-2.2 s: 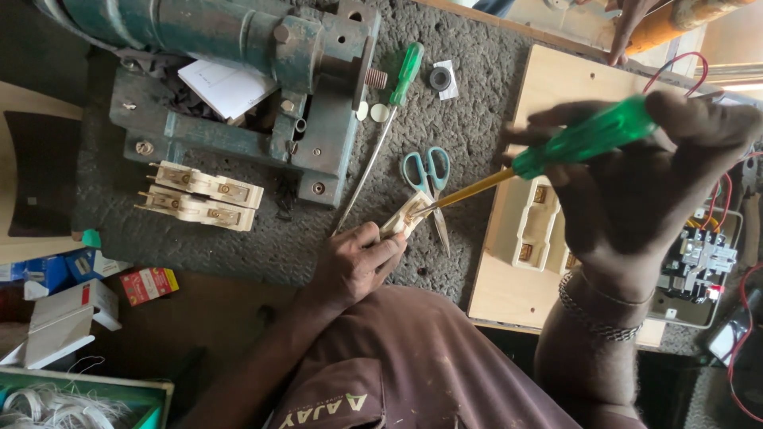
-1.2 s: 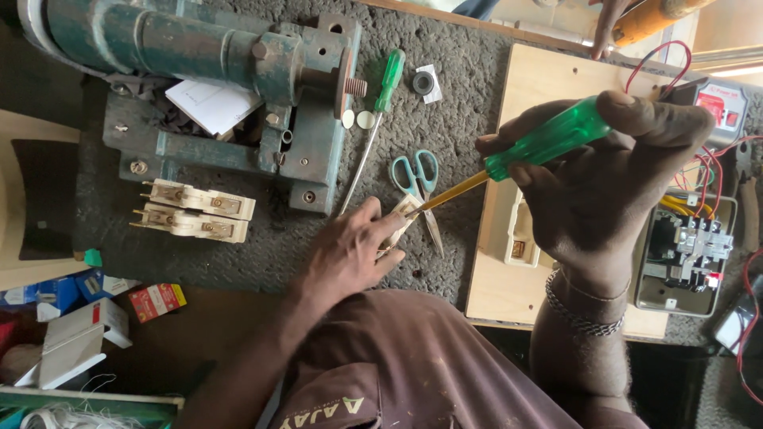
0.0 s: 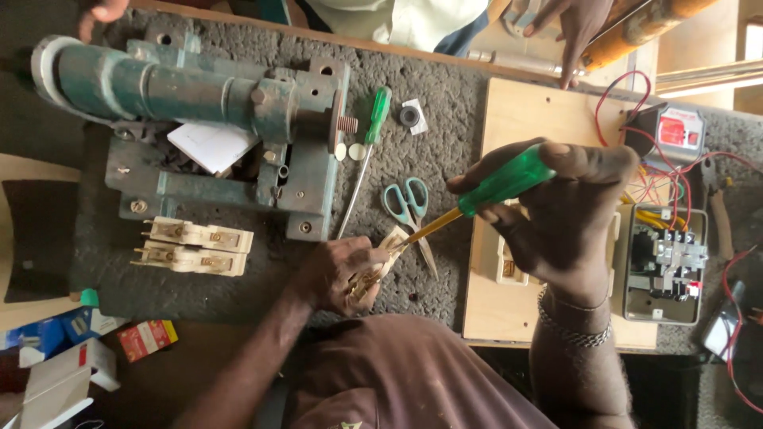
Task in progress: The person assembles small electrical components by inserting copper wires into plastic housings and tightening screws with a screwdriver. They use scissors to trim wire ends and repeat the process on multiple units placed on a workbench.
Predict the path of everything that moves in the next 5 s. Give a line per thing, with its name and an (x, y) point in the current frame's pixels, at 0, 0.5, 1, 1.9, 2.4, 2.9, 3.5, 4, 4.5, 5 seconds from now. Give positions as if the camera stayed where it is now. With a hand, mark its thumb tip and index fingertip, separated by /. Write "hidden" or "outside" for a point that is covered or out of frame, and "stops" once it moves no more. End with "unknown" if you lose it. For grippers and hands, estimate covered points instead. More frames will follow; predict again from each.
green-handled screwdriver with yellow shaft: (473, 203) (467, 204) (462, 212) (459, 198) (461, 188) (456, 195) hidden hidden (422, 205) (429, 209)
left hand: (373, 282)/(387, 257) (372, 278)/(383, 255) (371, 281)/(386, 254) (372, 278)/(386, 253) (376, 281)/(387, 254) (381, 282)/(389, 255) (366, 281)/(375, 266) (362, 278)/(365, 261) (374, 280)/(385, 250) (376, 283)/(385, 248)
right hand: (489, 199)/(559, 134) (482, 210)/(561, 146) (483, 210)/(552, 157) (449, 193)/(500, 126) (447, 199)/(470, 131) (448, 212)/(438, 167) (454, 220)/(424, 208) (442, 208)/(413, 193) (445, 207)/(432, 222) (443, 202)/(453, 178)

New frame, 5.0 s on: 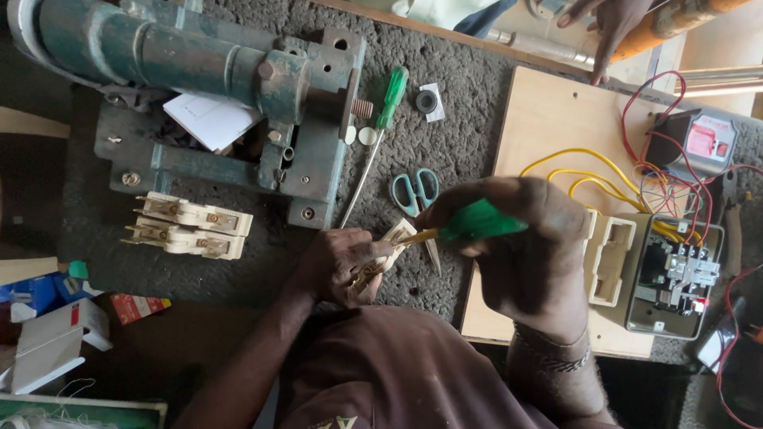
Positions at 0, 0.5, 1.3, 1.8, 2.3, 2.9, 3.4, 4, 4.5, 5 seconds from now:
green-handled screwdriver with yellow shaft: (455, 229) (446, 237) (448, 252) (457, 252) (451, 249) (444, 246) (455, 253) (479, 295) (433, 187) (465, 250)
cream ceramic fuse carrier: (381, 254) (377, 257) (376, 259) (378, 257) (378, 260) (374, 259) (373, 257) (372, 260) (373, 268) (370, 255)
left hand: (378, 282)/(390, 247) (373, 277)/(387, 248) (373, 281)/(387, 251) (373, 283)/(383, 251) (377, 289)/(383, 252) (370, 277)/(384, 244) (369, 272)/(376, 234) (366, 272)/(375, 235) (358, 296)/(341, 275) (354, 297)/(330, 279)
right hand: (471, 221)/(488, 198) (447, 246)/(476, 198) (452, 258)/(507, 197) (488, 247)/(493, 222) (443, 247)/(515, 200) (480, 221)/(497, 206) (458, 267)/(511, 233) (520, 329)/(557, 266) (434, 208)/(445, 158) (395, 272)/(381, 232)

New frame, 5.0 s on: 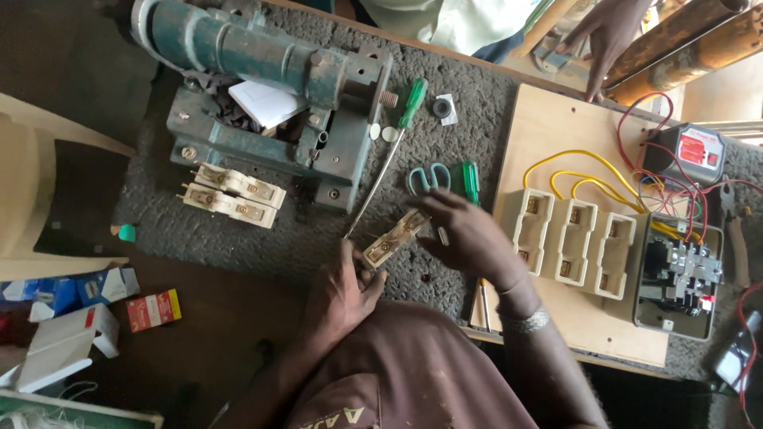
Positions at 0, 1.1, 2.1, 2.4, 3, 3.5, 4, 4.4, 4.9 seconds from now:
green-handled screwdriver with yellow shaft: (475, 214) (475, 214) (486, 246) (636, 224) (507, 186) (484, 188) (472, 201) (468, 214) (456, 190)
cream ceramic fuse carrier: (396, 237) (414, 254) (406, 255) (408, 226) (414, 231) (416, 231) (414, 231) (411, 235) (411, 237)
left hand: (379, 275)/(359, 257) (356, 261)/(349, 226) (407, 305)/(413, 205) (406, 276)/(412, 179) (398, 272)/(425, 186) (439, 220)/(455, 208) (437, 219)/(446, 213) (435, 222)/(446, 217) (433, 224)/(442, 218)
right hand: (420, 241)/(409, 204) (405, 292)/(415, 273) (472, 191)/(480, 151) (597, 214)/(687, 168) (515, 198)/(620, 179) (481, 195)/(530, 164) (533, 201)/(479, 185) (538, 220)/(490, 198) (516, 233)/(516, 194)

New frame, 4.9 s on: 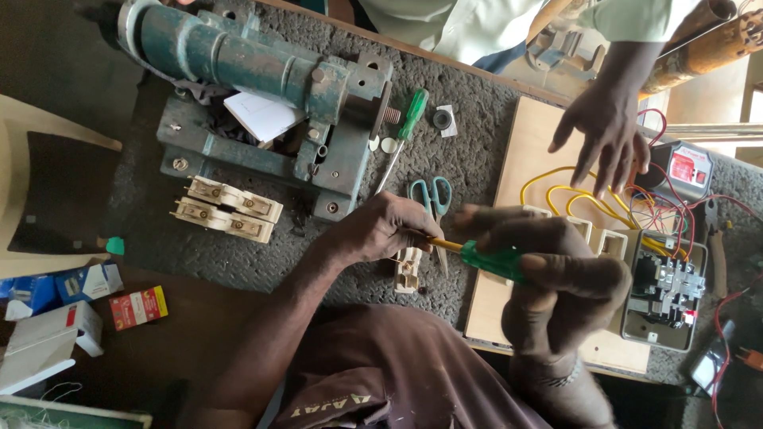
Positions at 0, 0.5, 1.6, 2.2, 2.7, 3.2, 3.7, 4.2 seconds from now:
green-handled screwdriver with yellow shaft: (473, 254) (445, 243) (431, 202) (423, 207) (432, 205) (432, 213) (441, 224) (444, 226)
cream ceramic fuse carrier: (409, 259) (408, 263) (413, 266) (426, 262) stops
folded banknotes: hidden hidden hidden (593, 91) (520, 32) (505, 27) (497, 34) (492, 30)
left hand: (432, 246)/(440, 241) (430, 247)/(441, 239) (437, 250)/(433, 213) (447, 245)/(436, 229) (448, 247)/(433, 227) (447, 245)/(430, 229) (455, 250)/(441, 231) (454, 251)/(444, 233)
right hand: (532, 298)/(530, 252) (559, 264)/(513, 265) (439, 229)/(463, 236) (661, 80)/(642, 53) (555, 23)/(538, 11) (544, 17)/(517, 19) (527, 31)/(514, 27) (513, 41)/(533, 15)

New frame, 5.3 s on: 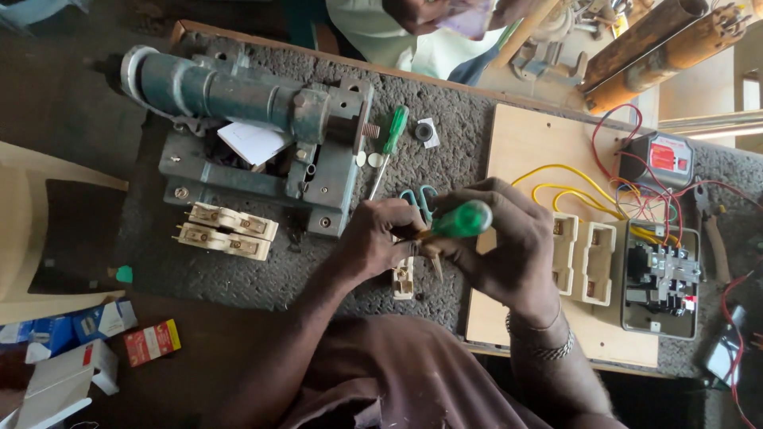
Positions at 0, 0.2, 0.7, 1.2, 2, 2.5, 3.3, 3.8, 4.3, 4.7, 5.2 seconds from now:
thin copper wire: (383, 263) (383, 263) (383, 263) (383, 263) (383, 263) (371, 278) (442, 267) (303, 310) (291, 307) stops
left hand: (434, 248)/(422, 234) (424, 248)/(427, 239) (435, 249)/(418, 227) (424, 241)/(423, 224) (335, 283)/(315, 274) (360, 290)/(375, 249) (410, 260)/(403, 218) (408, 253)/(404, 221) (406, 245)/(410, 227) stops
right hand: (419, 241)/(441, 191) (427, 235)/(439, 179) (417, 249)/(423, 214) (430, 242)/(432, 207) (437, 232)/(445, 235) (397, 287)/(392, 256) (437, 228)/(430, 228) (457, 265)/(456, 258) (426, 242)/(426, 235) (418, 240)/(424, 235) (417, 236)/(420, 232)

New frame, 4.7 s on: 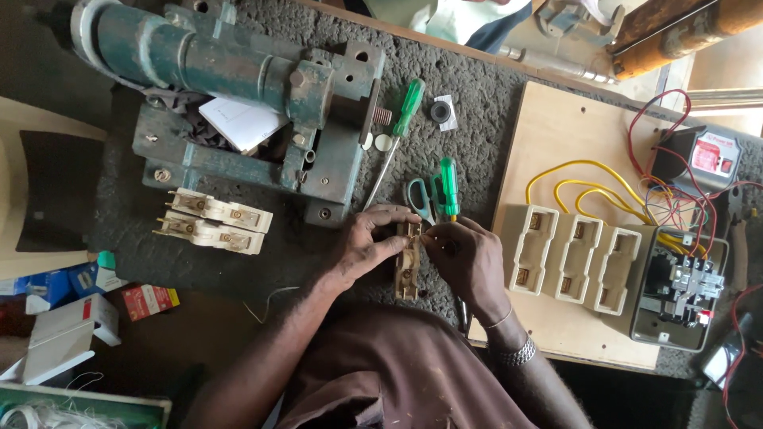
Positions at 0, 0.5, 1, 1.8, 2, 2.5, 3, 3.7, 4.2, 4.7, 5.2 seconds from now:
cream ceramic fuse carrier: (408, 260) (406, 259) (408, 257) (412, 248) (410, 242) (416, 238) (417, 241) (417, 237) (416, 235) (413, 244) (409, 252)
thin copper wire: (281, 290) (280, 294) (289, 291) (299, 295) (296, 293) (304, 303) (307, 304) (309, 299) (305, 299) (299, 298) (273, 319)
left hand: (405, 244)/(416, 222) (407, 241)/(414, 222) (404, 254)/(395, 246) (423, 271)/(404, 249) (417, 263)/(407, 245) (416, 255)/(411, 239) (420, 257)/(410, 241) (416, 258)/(415, 239) (417, 256)/(414, 242) (427, 265)/(410, 252) (427, 267)/(408, 240)
right hand: (425, 240)/(431, 234) (425, 237)/(428, 232) (423, 237)/(431, 239) (430, 247)/(434, 243) (436, 251)/(436, 244) (436, 250)/(436, 238) (444, 248)/(444, 237) (436, 255)/(435, 244) (435, 249)/(438, 240) (434, 248)/(435, 237) (439, 256)/(429, 239)

